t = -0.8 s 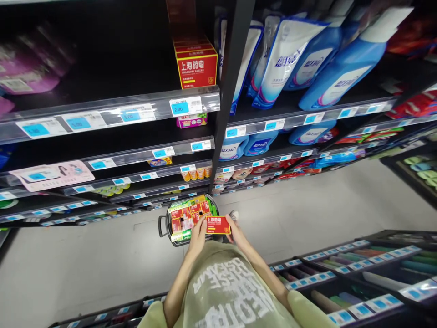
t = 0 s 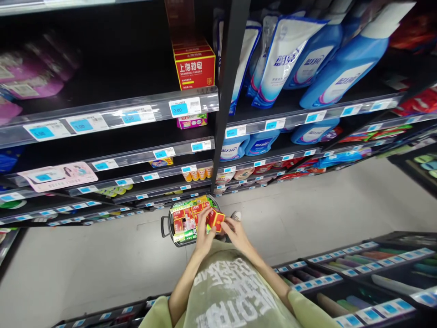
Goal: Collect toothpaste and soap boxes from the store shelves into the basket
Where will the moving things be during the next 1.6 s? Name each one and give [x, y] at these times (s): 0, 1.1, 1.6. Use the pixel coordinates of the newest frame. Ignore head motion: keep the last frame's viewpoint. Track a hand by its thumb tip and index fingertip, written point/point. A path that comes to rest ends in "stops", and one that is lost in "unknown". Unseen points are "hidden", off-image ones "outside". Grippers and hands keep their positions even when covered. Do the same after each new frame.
red Shanghai medicated soap box: [216, 220] [202, 219] [214, 218]
left hand: [214, 224]/[212, 209] [190, 219]/[203, 210] [220, 227]/[206, 209]
right hand: [221, 223]/[216, 220] [212, 231]/[208, 217] [220, 218]/[212, 219]

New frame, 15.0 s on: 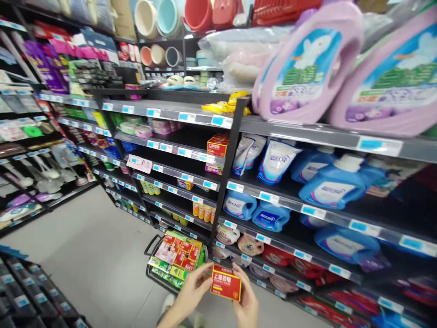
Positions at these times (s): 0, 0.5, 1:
red Shanghai medicated soap box: [226, 283] [190, 252] [175, 159]
left hand: [212, 281]/[215, 266] [182, 251]/[186, 244] [168, 157]/[172, 153]
right hand: [231, 292]/[233, 276] [198, 257]/[206, 242] [183, 248]/[181, 246]

